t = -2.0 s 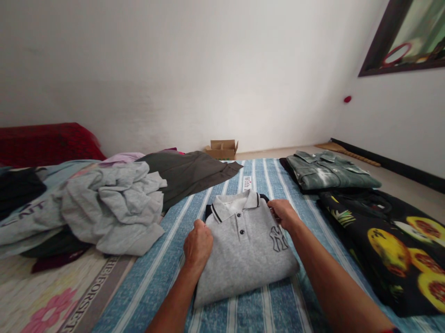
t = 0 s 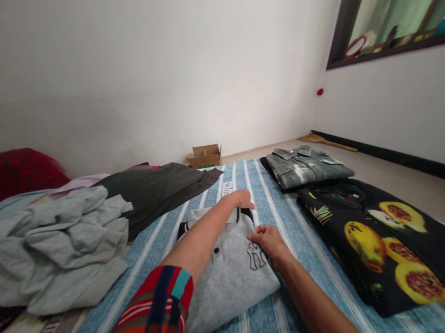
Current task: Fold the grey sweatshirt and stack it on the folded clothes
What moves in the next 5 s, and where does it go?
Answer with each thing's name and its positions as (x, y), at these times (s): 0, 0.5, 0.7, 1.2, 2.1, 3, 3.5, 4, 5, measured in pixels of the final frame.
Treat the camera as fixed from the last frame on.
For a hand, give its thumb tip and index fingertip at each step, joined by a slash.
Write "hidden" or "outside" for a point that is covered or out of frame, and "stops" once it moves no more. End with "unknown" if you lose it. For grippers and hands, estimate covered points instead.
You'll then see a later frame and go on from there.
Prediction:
grey collared sweatshirt: (226, 266) (225, 267) (225, 267) (222, 272) (219, 276) (217, 270) (213, 280) stops
left hand: (254, 209)/(248, 208) (240, 196)/(242, 196) (242, 198)/(243, 196) (247, 203)/(249, 202) (250, 250)/(248, 235) (257, 257)/(249, 234) (252, 264)/(251, 235) unknown
right hand: (249, 239)/(255, 237) (248, 244)/(250, 242) (249, 245)/(250, 245) (250, 247)/(253, 249) (255, 267)/(256, 249) (258, 265)/(262, 252) (233, 253)/(230, 236) (230, 246)/(229, 245) (225, 273)/(241, 244)

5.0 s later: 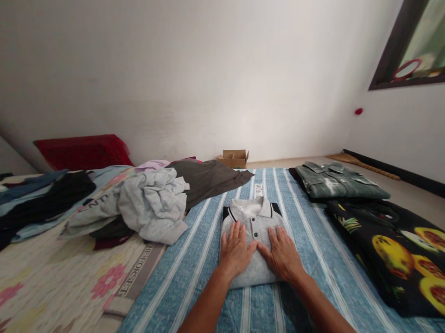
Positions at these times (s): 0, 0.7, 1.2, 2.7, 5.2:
grey collared sweatshirt: (255, 243) (255, 243) (255, 243) (255, 243) (424, 209)
left hand: (254, 241)/(244, 226) (255, 242)/(244, 226) (253, 240)/(245, 225) (246, 234)/(242, 222) (365, 193)/(360, 189)
right hand: (259, 244)/(270, 229) (261, 250)/(271, 233) (260, 246)/(270, 231) (266, 242)/(271, 233) outside

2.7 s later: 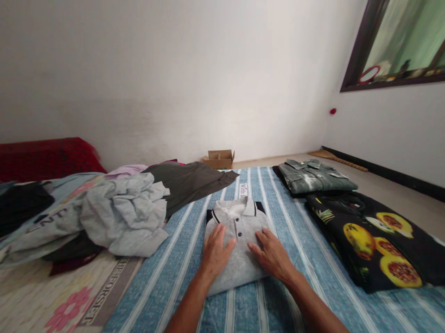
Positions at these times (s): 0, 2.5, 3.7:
grey collared sweatshirt: (238, 246) (383, 199) (385, 222)
left hand: (231, 238)/(226, 226) (337, 188)/(333, 185) (360, 228)/(355, 229)
right hand: (250, 243)/(255, 234) (414, 191)/(410, 194) (347, 202)/(354, 191)

